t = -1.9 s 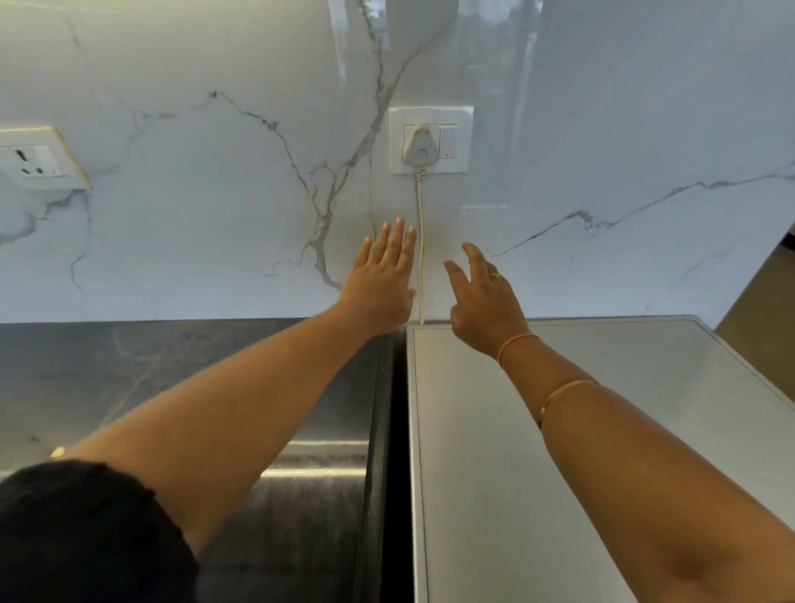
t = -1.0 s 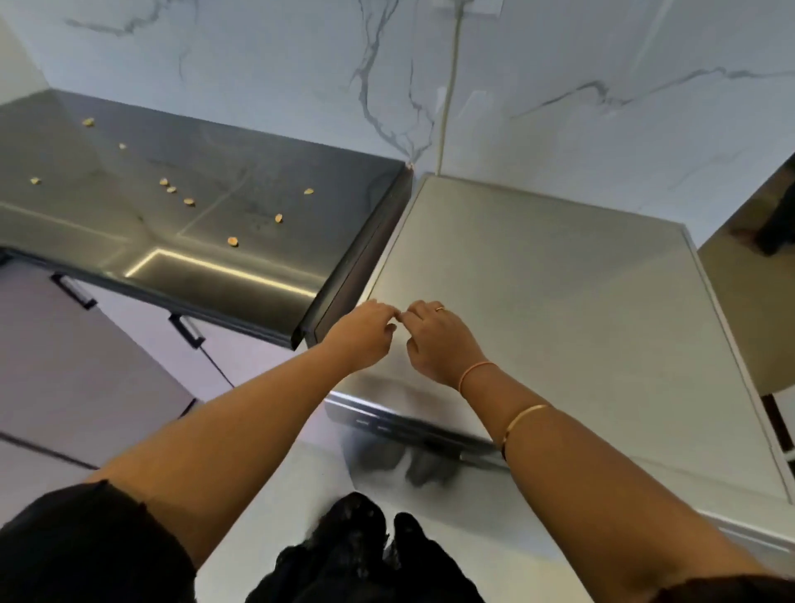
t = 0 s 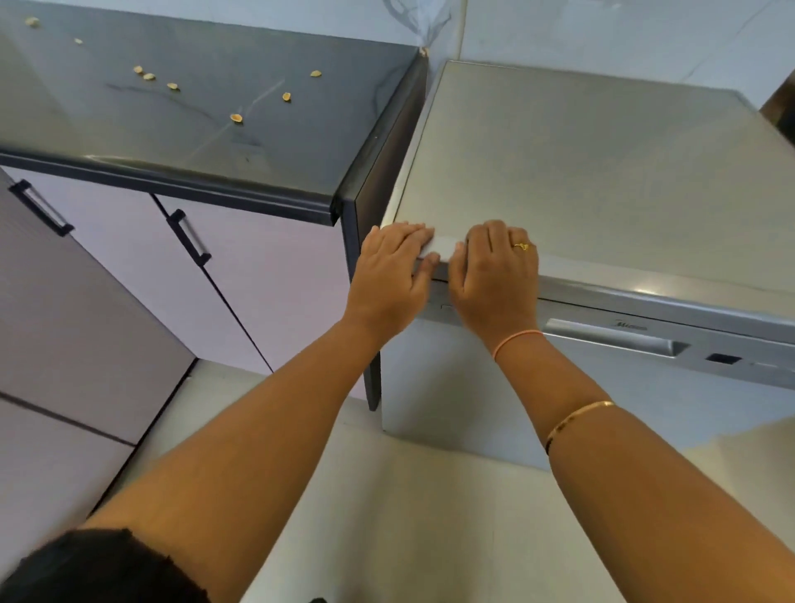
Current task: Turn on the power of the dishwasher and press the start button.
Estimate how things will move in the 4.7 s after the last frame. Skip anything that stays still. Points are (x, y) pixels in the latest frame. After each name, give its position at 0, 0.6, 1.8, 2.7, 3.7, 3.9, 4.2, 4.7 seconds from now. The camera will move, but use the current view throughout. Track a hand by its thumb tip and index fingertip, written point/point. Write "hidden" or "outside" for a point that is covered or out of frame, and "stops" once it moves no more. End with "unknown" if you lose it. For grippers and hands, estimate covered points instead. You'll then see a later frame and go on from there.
left hand: (433, 251)/(429, 230) (422, 242)/(410, 259) (403, 252)/(418, 229) (404, 258)/(413, 234) stops
right hand: (464, 244)/(474, 248) (473, 253)/(478, 251) (425, 329)/(417, 301) (416, 329)/(422, 301) (418, 331)/(422, 306) (418, 330)/(423, 303) (420, 332)/(424, 304) (453, 335)/(452, 305)

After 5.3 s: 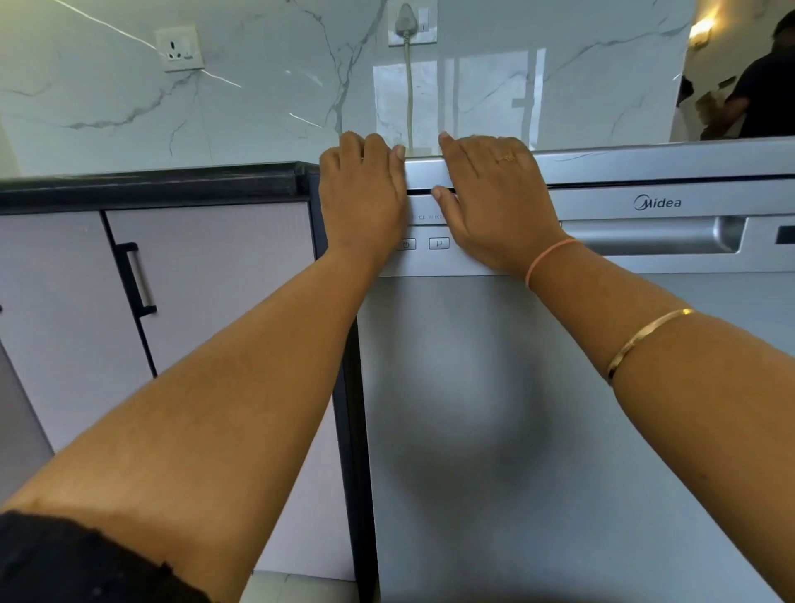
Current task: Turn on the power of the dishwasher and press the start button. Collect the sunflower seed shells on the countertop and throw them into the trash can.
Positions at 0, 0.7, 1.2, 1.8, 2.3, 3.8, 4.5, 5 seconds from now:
tan seed shell: hidden (214, 170) (214, 170) (214, 170) (214, 170) (174, 171) (141, 183) hidden
left hand: (391, 144)/(379, 163) (382, 145)/(390, 172) (396, 154)/(392, 151) (309, 91)/(299, 101) (75, 127)/(92, 144) (175, 153)/(185, 145) (137, 158)/(156, 166) (118, 158)/(134, 149)
right hand: (440, 181)/(453, 138) (438, 152)/(454, 166) (469, 151)/(462, 160) (319, 63)/(321, 91) (189, 116)/(185, 134) (268, 175)/(264, 185) (234, 175)/(235, 180) (121, 134)/(121, 140)

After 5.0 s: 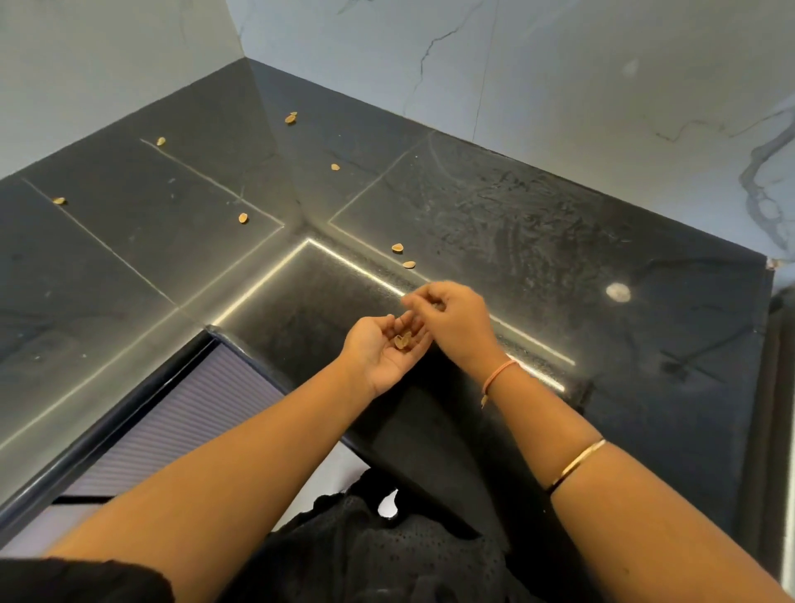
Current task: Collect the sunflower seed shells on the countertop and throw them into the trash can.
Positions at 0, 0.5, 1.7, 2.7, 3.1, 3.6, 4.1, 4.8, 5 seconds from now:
tan seed shell: (409, 264) (393, 266) hidden hidden hidden hidden hidden hidden hidden
bunch of seed shells: (401, 339) (337, 349) (240, 313) (240, 297) (273, 294) (296, 303) (165, 290) (104, 275) (121, 259)
left hand: (398, 321)/(420, 316) (329, 329)/(347, 317) (233, 295)/(252, 291) (238, 285)/(256, 275) (270, 281)/(284, 270) (289, 287)/(307, 273) (161, 276)/(168, 261) (97, 263)/(111, 247) (115, 247)/(129, 232)
right hand: (408, 296)/(406, 304) (404, 268)/(383, 242) (263, 276)/(257, 274) (243, 283)/(238, 272) (354, 299)/(348, 285) (321, 283)/(312, 280) (257, 242)/(238, 217) (242, 222)/(245, 227) (287, 193)/(285, 196)

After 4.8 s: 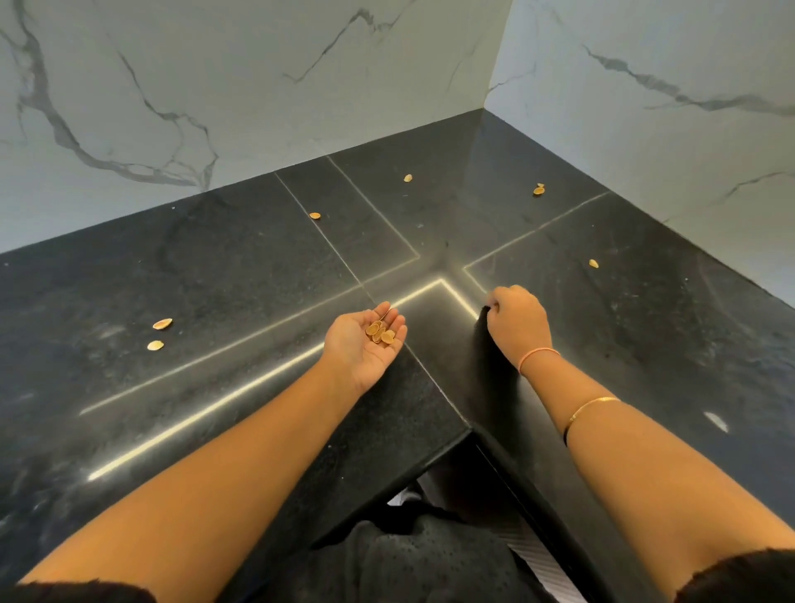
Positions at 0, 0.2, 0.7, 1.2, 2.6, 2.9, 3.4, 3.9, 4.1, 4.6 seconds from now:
bunch of seed shells: (380, 332) (397, 318) (461, 293) (442, 280) (403, 296) (400, 284) (407, 255) (392, 250) (378, 252) (361, 259)
left hand: (378, 317)/(397, 305) (395, 304)/(414, 292) (465, 280)/(479, 274) (443, 269)/(459, 259) (396, 282)/(417, 275) (394, 272)/(415, 263) (404, 243)/(420, 236) (390, 238)/(406, 230) (377, 239)/(393, 231) (359, 245)/(375, 238)
right hand: (505, 305)/(497, 307) (557, 287)/(545, 286) (599, 273)/(587, 269) (504, 282)/(496, 277) (415, 281)/(418, 282) (411, 272)/(397, 272) (521, 208)/(522, 180) (475, 180)/(490, 183) (415, 180)/(432, 172) (407, 175)/(424, 157)

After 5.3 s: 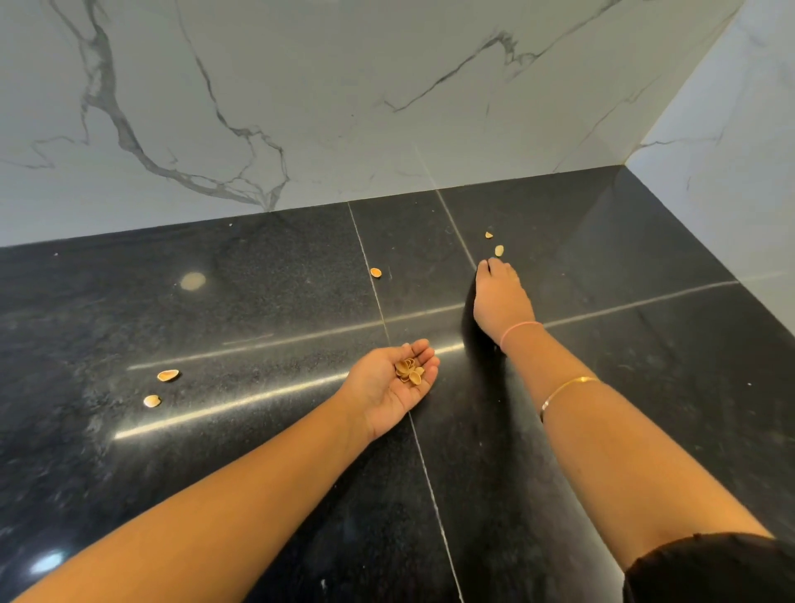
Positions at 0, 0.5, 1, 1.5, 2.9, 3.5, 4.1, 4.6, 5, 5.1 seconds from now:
bunch of seed shells: (409, 370) (400, 393) (392, 367) (392, 373) (310, 494) (311, 509) (164, 525) (91, 582) (42, 582) (40, 582)
left hand: (414, 350)/(434, 347) (404, 372)/(425, 368) (392, 347)/(414, 344) (393, 353)/(416, 349) (309, 470)/(335, 462) (305, 483)/(334, 458) (151, 495)/(175, 486) (73, 550)/(97, 530) (20, 552)/(45, 528) (20, 552)/(45, 528)
right hand: (489, 286)/(490, 261) (458, 340)/(452, 341) (474, 281)/(457, 257) (494, 266)/(486, 246) (411, 429)/(420, 423) (282, 501)/(286, 500) (349, 320)/(355, 287) (271, 314)/(294, 303) (142, 432)/(123, 398) (159, 445)/(115, 422)

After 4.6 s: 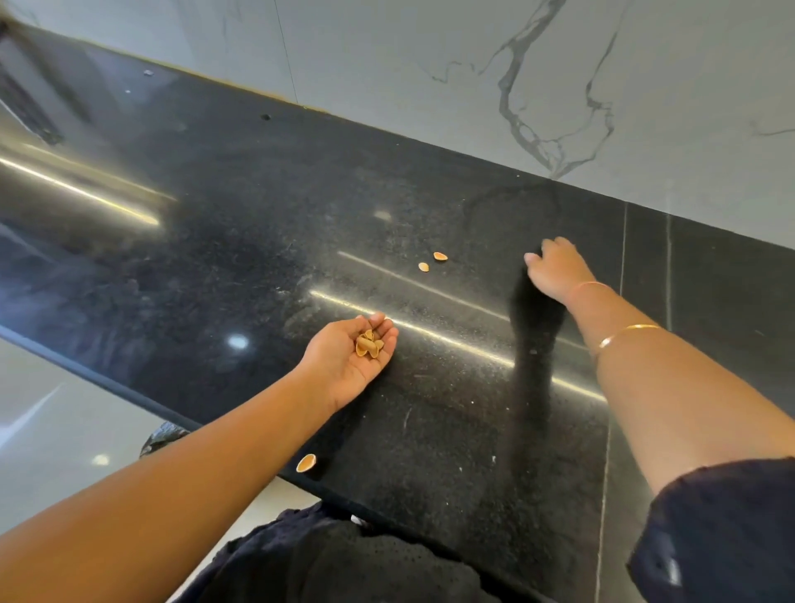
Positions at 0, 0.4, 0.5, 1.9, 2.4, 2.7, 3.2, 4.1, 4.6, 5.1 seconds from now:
large tan seed shell: (306, 463) (306, 463) (306, 463) (306, 463) (309, 440) (381, 382) (418, 363) hidden hidden hidden
bunch of seed shells: (369, 344) (345, 327) (343, 326) (338, 370) (276, 391) (281, 381) (300, 380) (304, 411) (136, 497) hidden
left hand: (368, 320)/(388, 317) (343, 302)/(364, 297) (341, 303)/(362, 298) (335, 345)/(351, 343) (269, 366)/(288, 358) (279, 355)/(298, 349) (303, 358)/(321, 356) (300, 389)/(332, 384) (135, 468)/(134, 460) (80, 472)/(95, 458)
right hand: (528, 255)/(541, 259) (412, 282)/(409, 255) (421, 296)/(401, 266) (361, 426)/(360, 404) (305, 442)/(311, 421) (384, 379)/(387, 382) (440, 363)/(430, 365) (311, 410)/(287, 392) (135, 439)/(97, 459) (79, 465)/(52, 478)

